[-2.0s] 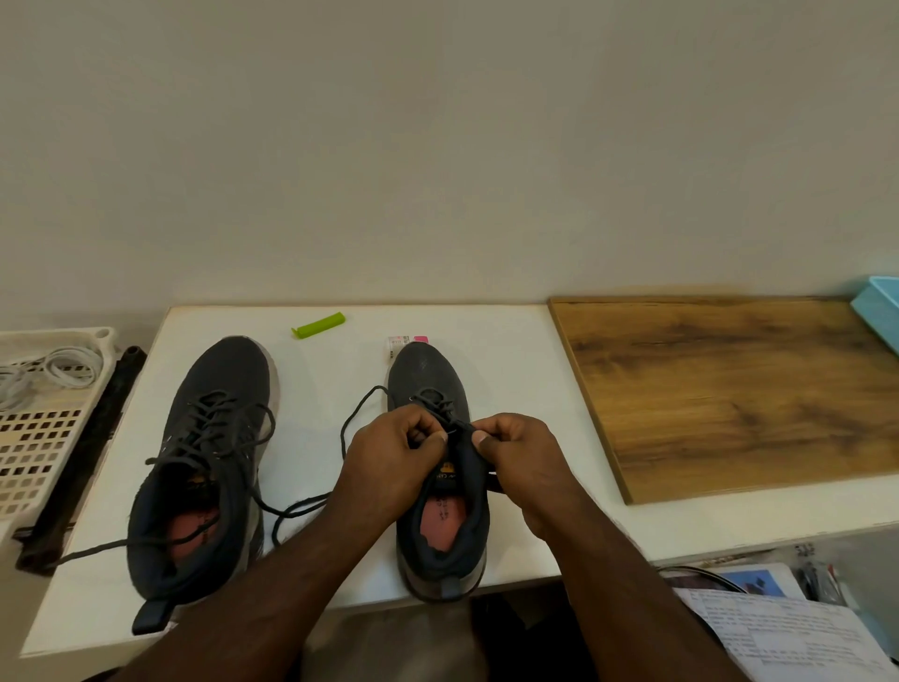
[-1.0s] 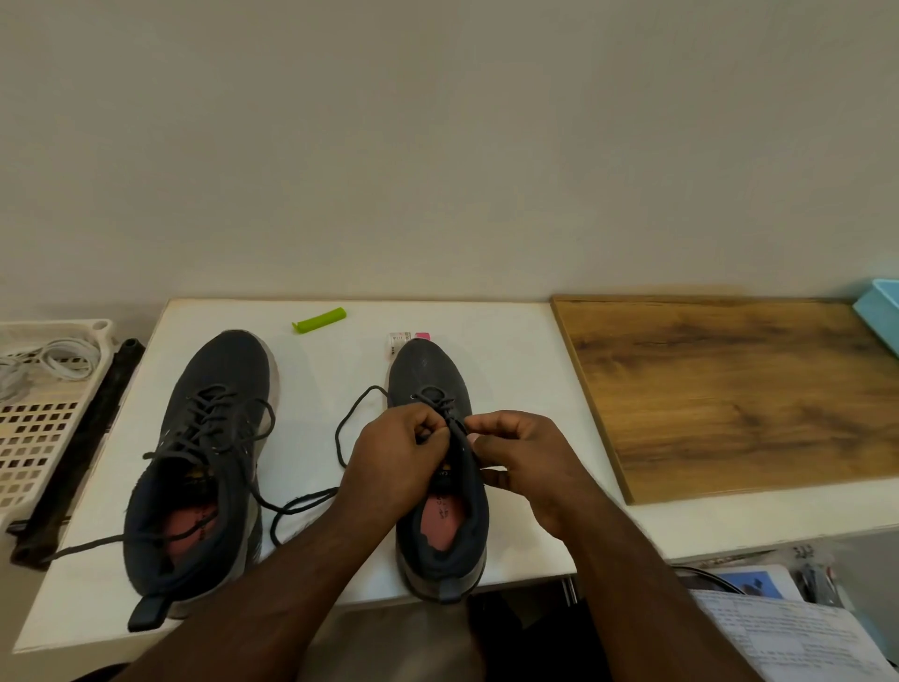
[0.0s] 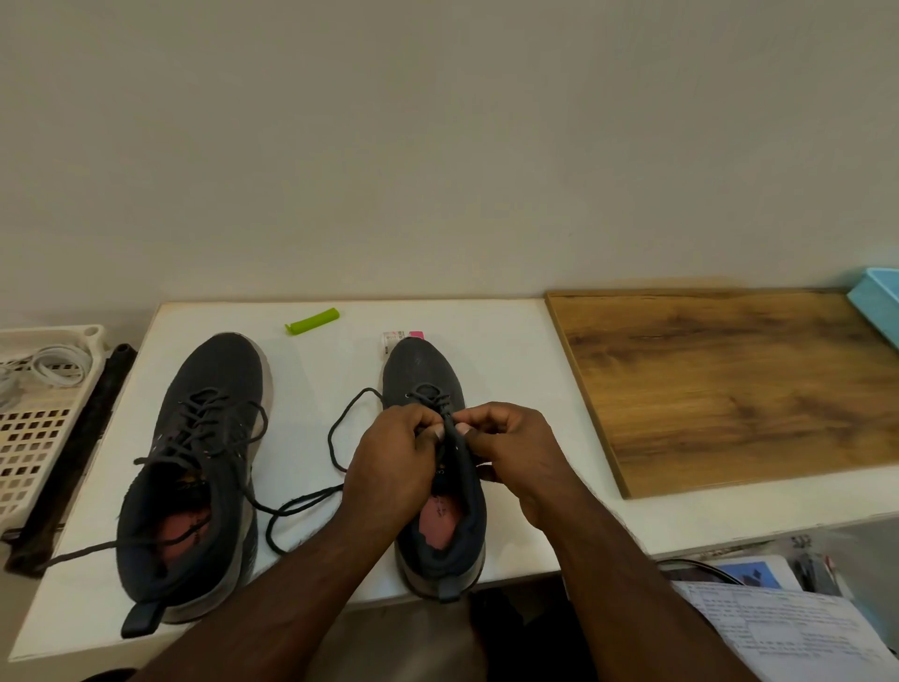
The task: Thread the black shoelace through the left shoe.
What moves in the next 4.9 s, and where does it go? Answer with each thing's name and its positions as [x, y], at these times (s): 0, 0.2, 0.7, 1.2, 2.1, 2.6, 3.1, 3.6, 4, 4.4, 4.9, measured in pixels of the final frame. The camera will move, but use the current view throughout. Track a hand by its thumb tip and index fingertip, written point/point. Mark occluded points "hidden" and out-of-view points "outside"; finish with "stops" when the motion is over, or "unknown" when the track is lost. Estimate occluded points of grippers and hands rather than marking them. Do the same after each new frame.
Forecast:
black shoelace: [437, 411] [446, 410] [445, 406] [452, 411] [455, 407] [464, 413] [441, 414] [430, 400] [447, 411] [433, 421] [431, 418]
left hand: [434, 419]/[446, 429] [461, 435]/[450, 408] [468, 449]/[443, 396] [463, 450]/[429, 385] [461, 451]/[425, 379] [460, 450]/[424, 382] [438, 389]/[449, 362] [470, 432]/[491, 434] [441, 433]/[424, 431] [420, 442]/[414, 449] [413, 442]/[415, 448]
right hand: [460, 427]/[451, 421] [473, 419]/[464, 419] [470, 401]/[464, 409] [484, 385]/[482, 374] [474, 394]/[469, 384] [555, 352]/[548, 337] [456, 432]/[480, 452] [451, 384]/[444, 355] [504, 381]/[497, 363] [447, 436]/[440, 439] [437, 443]/[435, 446]

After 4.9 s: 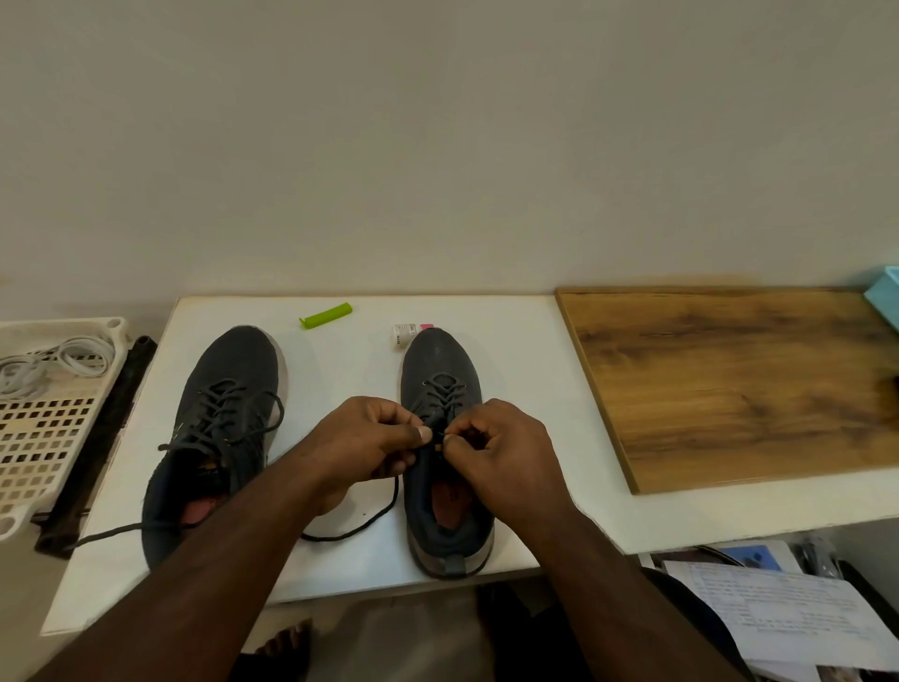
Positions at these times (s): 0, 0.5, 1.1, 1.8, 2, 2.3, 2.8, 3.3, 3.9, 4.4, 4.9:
black shoelace: [442, 411] [440, 410] [433, 412] [427, 420] [422, 424] [418, 427] [406, 450] [409, 437] [406, 419] [436, 402] [445, 399]
left hand: [425, 433]/[427, 440] [418, 427]/[423, 427] [378, 370]/[386, 378] [390, 403]/[392, 412] [401, 429]/[404, 443] [383, 405]/[382, 441] [354, 467]/[348, 456] [366, 365]/[364, 363] [330, 318]/[332, 309] [412, 389]/[422, 379] [451, 435]/[442, 441]
right hand: [449, 435]/[447, 438] [440, 434]/[436, 432] [397, 476]/[400, 447] [403, 474]/[401, 456] [406, 472]/[404, 457] [402, 474]/[401, 453] [404, 464]/[397, 430] [383, 478]/[390, 455] [457, 413]/[453, 395] [485, 421]/[485, 411] [473, 433]/[471, 439]

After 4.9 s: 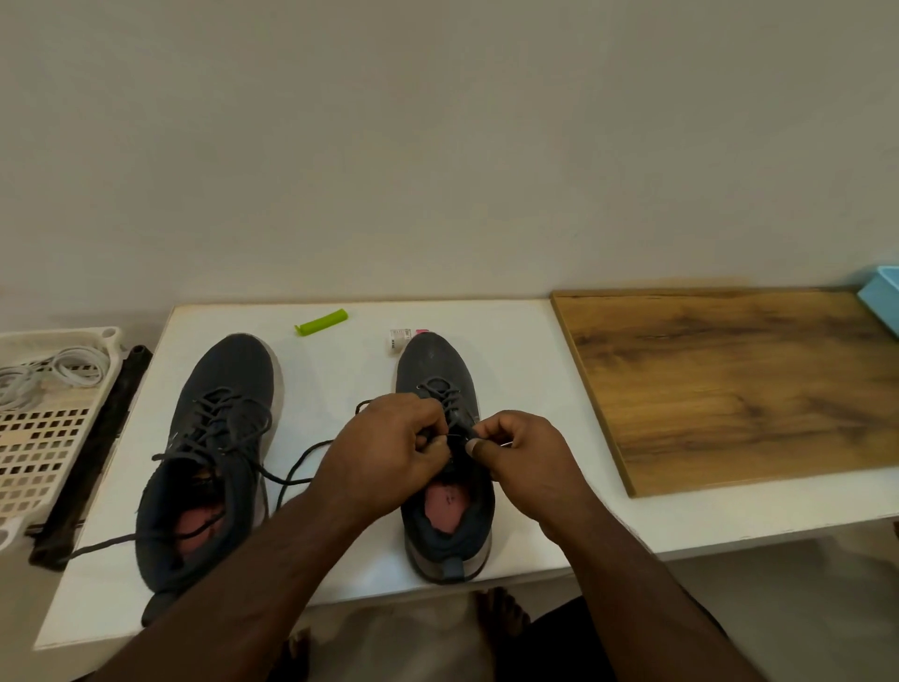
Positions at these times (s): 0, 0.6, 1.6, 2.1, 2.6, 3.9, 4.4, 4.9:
dark grey sneaker: [442, 460] [444, 459] [441, 459] [440, 460] [441, 461] [438, 509] stops
black shoelace: [440, 405] [441, 402] [455, 418] [451, 416] [446, 412] [452, 451] [466, 503] [461, 470]
left hand: [446, 441]/[437, 447] [457, 440]/[448, 445] [453, 450]/[416, 383] [451, 448]/[413, 386] [443, 453]/[417, 399] [399, 359]/[421, 331] [408, 286]/[444, 263] [429, 139]/[459, 114]
right hand: [469, 438]/[467, 444] [469, 438]/[464, 437] [518, 377]/[516, 371] [472, 418]/[469, 417] [484, 412]/[478, 417] [505, 323]/[489, 345] [542, 237]/[529, 317] [502, 180]/[521, 175]

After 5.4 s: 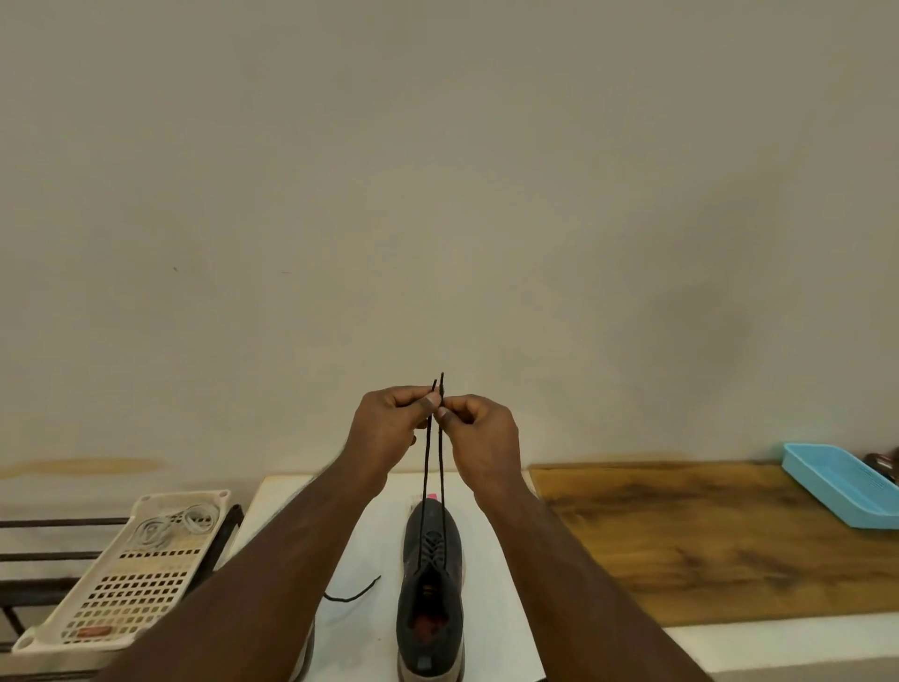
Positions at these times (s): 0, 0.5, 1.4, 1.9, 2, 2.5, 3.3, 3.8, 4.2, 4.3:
black shoelace: [433, 513] [434, 545] [430, 546] [424, 555] [423, 553] [425, 539] [424, 516] [424, 516] [424, 540] [424, 546]
left hand: [435, 392]/[442, 387] [397, 408]/[409, 400] [409, 557]/[421, 546] [406, 569]/[406, 560] [404, 584]/[404, 568] [391, 493]/[413, 493] [412, 405]/[424, 397] [417, 399]/[429, 398] [373, 430]/[387, 418] [358, 468]/[373, 462]
right hand: [441, 405]/[432, 406] [474, 425]/[471, 424] [428, 565]/[432, 555] [442, 558]/[442, 554] [440, 576]/[448, 565] [461, 511]/[443, 493] [419, 412]/[434, 403] [422, 411]/[431, 402] [456, 456]/[455, 444] [475, 514]/[472, 514]

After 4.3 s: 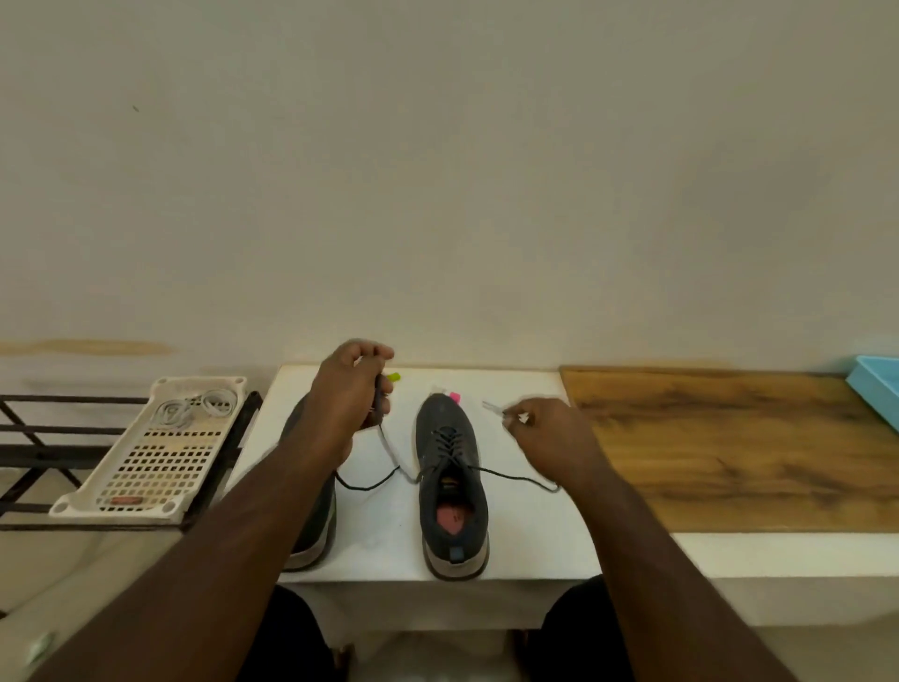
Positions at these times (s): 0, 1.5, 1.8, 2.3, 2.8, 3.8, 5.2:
left hand: [373, 363]/[391, 357] [435, 429]/[444, 429] [435, 428]/[445, 428] [434, 428]/[442, 425] [436, 433]/[442, 434] [435, 444]/[445, 441] [433, 439]/[437, 434]
right hand: [506, 418]/[502, 418] [464, 443]/[457, 433] [462, 444]/[455, 435] [462, 438]/[455, 435] [461, 438]/[453, 431] [463, 449]/[458, 444] [463, 453]/[455, 443]

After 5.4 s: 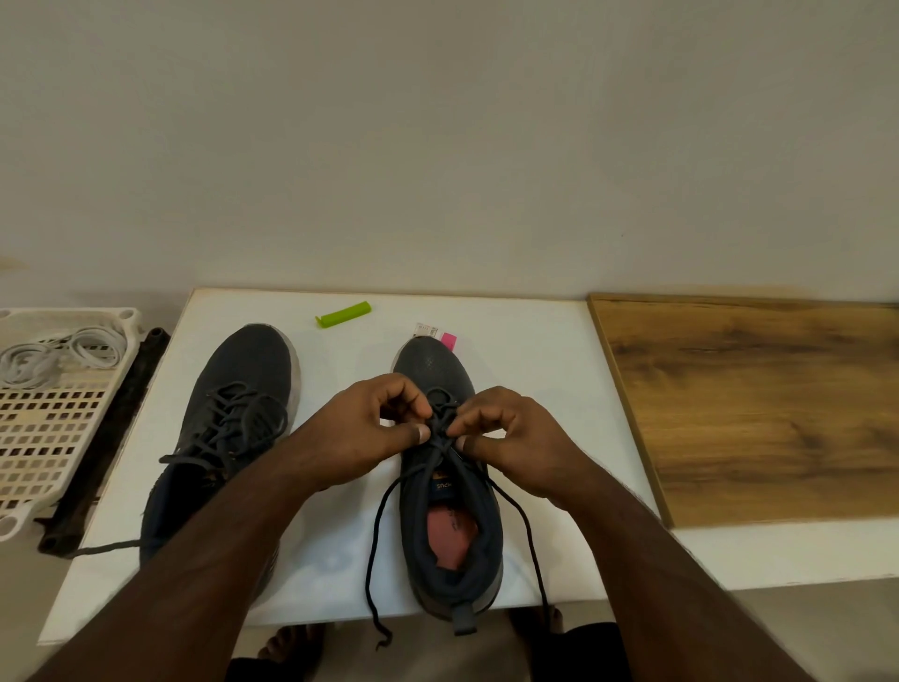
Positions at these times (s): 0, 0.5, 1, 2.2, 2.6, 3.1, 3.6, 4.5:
left hand: [421, 430]/[425, 417] [422, 432]/[428, 423] [420, 409]/[435, 400] [421, 409]/[433, 412] [421, 410]/[430, 413] [421, 435]/[430, 424] [420, 426]/[427, 423] [418, 409]/[425, 410]
right hand: [460, 445]/[450, 434] [462, 438]/[455, 433] [458, 417]/[444, 404] [458, 416]/[452, 410] [457, 414]/[450, 417] [462, 430]/[454, 422] [470, 419]/[456, 419] [462, 411]/[454, 410]

